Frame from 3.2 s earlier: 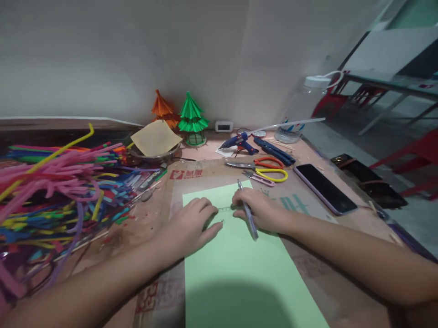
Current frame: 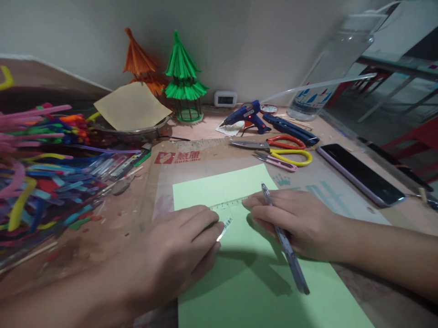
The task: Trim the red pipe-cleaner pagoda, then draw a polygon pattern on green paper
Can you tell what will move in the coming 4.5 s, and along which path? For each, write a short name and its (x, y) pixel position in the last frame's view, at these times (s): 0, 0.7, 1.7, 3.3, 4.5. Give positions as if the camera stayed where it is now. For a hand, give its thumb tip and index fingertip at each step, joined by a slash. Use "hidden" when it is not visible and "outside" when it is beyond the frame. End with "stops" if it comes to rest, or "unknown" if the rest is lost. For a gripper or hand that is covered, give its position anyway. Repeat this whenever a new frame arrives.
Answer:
left hand: (214, 239)/(222, 238) (215, 237)/(223, 238) (215, 240)/(222, 236) (218, 238)/(223, 233) (199, 240)/(219, 228)

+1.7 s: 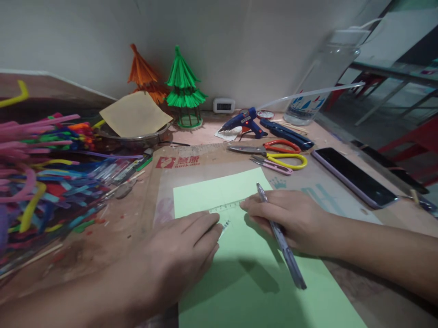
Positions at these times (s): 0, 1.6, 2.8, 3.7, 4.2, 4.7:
purple pen: (280, 236) (279, 238) (276, 232) (283, 235) (287, 236) (304, 197)
left hand: (214, 240)/(220, 237) (216, 238)/(221, 234) (198, 241)/(218, 230) (205, 239)/(219, 229) unknown

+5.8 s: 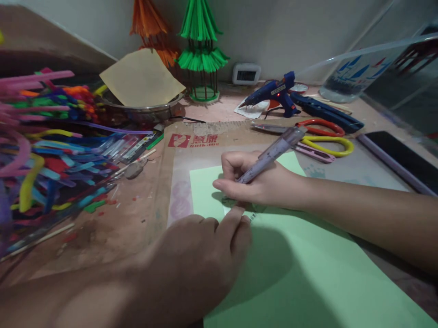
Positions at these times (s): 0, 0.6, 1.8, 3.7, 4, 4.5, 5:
purple pen: (266, 160) (266, 160) (266, 161) (299, 163) (295, 169) (299, 168) (320, 163)
left hand: (228, 236)/(242, 221) (224, 236)/(242, 223) (224, 240)/(240, 224) (218, 244)/(239, 227) stops
right hand: (212, 187)/(236, 185) (212, 185)/(236, 185) (212, 187)/(237, 185) (235, 189)/(258, 187) (233, 204)/(251, 192) (235, 193)/(259, 192) (248, 176)/(271, 183)

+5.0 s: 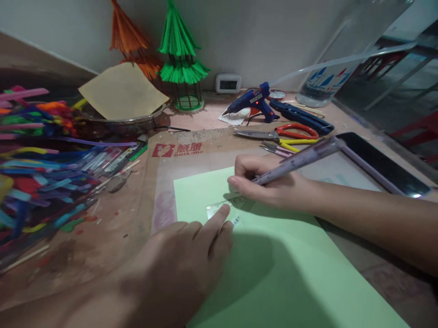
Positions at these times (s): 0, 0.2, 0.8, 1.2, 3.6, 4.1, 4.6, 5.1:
purple pen: (287, 167) (307, 164) (295, 169) (286, 172) (300, 155) (306, 175) (305, 175) (303, 166)
clear triangle ruler: (233, 212) (233, 211) (234, 211) (235, 212) hidden (243, 206) stops
right hand: (227, 183)/(248, 188) (233, 184)/(246, 182) (234, 187)/(253, 185) (231, 194)/(251, 191) (253, 169)/(277, 180) (249, 182)/(275, 189) (252, 180)/(277, 187) (254, 176)/(279, 185)

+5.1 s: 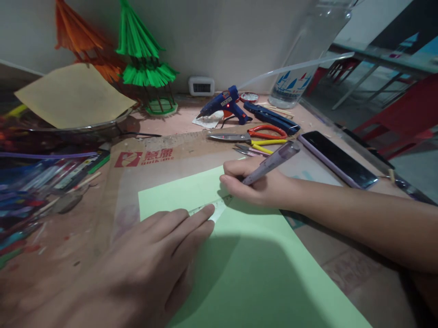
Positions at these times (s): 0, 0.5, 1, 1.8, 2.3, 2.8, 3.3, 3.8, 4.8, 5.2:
purple pen: (265, 168) (263, 164) (262, 154) (259, 157) (259, 157) (256, 141) stops
clear triangle ruler: (216, 210) (216, 209) (216, 209) (216, 210) (216, 209) (217, 234) (209, 236) (184, 206) (157, 195) (157, 195)
yellow paper polygon: (74, 97) (74, 97) (74, 97) (74, 97) (74, 97) (74, 97) (74, 97) (74, 97) (62, 85) (76, 126)
round metal dish: (78, 129) (78, 129) (78, 129) (78, 129) (78, 129) (78, 129) (78, 129) (78, 129) (95, 120) (110, 160)
left hand: (181, 254)/(212, 224) (180, 253)/(216, 223) (179, 253)/(211, 224) (180, 253)/(210, 225) (181, 252)/(212, 225) (200, 264)/(206, 257) (198, 253)/(200, 220) (184, 207)/(182, 189) (111, 133)/(106, 120) (109, 195)/(110, 178)
right hand: (220, 180)/(244, 188) (221, 180)/(245, 186) (218, 177)/(240, 178) (223, 177)/(243, 181) (224, 178)/(243, 182) (218, 152)/(237, 158) (216, 148)/(235, 154) (216, 149)/(232, 156) (212, 151)/(230, 159) (211, 150)/(229, 159)

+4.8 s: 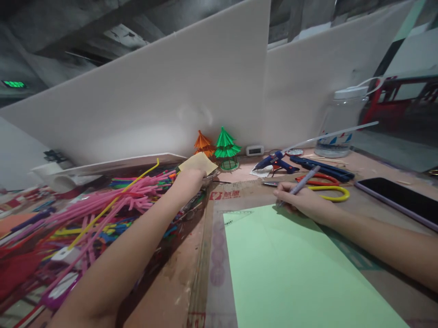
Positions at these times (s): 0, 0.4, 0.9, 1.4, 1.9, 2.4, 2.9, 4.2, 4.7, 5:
purple pen: (300, 186) (299, 185) (299, 187) (318, 191) (312, 220) (308, 211) stops
clear triangle ruler: (235, 217) (235, 217) (235, 217) (235, 217) (235, 217) (235, 217) (235, 217) (234, 218) (191, 171) hidden
yellow paper polygon: (199, 163) (207, 179) (201, 182) (203, 182) (205, 178) (218, 189) (216, 185) (209, 173) stops
round metal dish: (205, 176) (215, 195) (212, 195) (210, 197) (211, 196) (208, 198) (205, 197) (200, 180) stops
left hand: (211, 182)/(209, 175) (213, 213)/(212, 204) (210, 212)/(207, 209) (215, 192)/(213, 198) (211, 192)/(208, 182) (196, 207)/(199, 209) (216, 215)/(216, 209) (229, 220)/(227, 209) (197, 174)/(193, 170) (195, 175)/(192, 172)
right hand: (268, 192)/(282, 199) (267, 192)/(280, 200) (268, 193)/(282, 201) (275, 181)/(269, 188) (269, 198)/(275, 206) stops

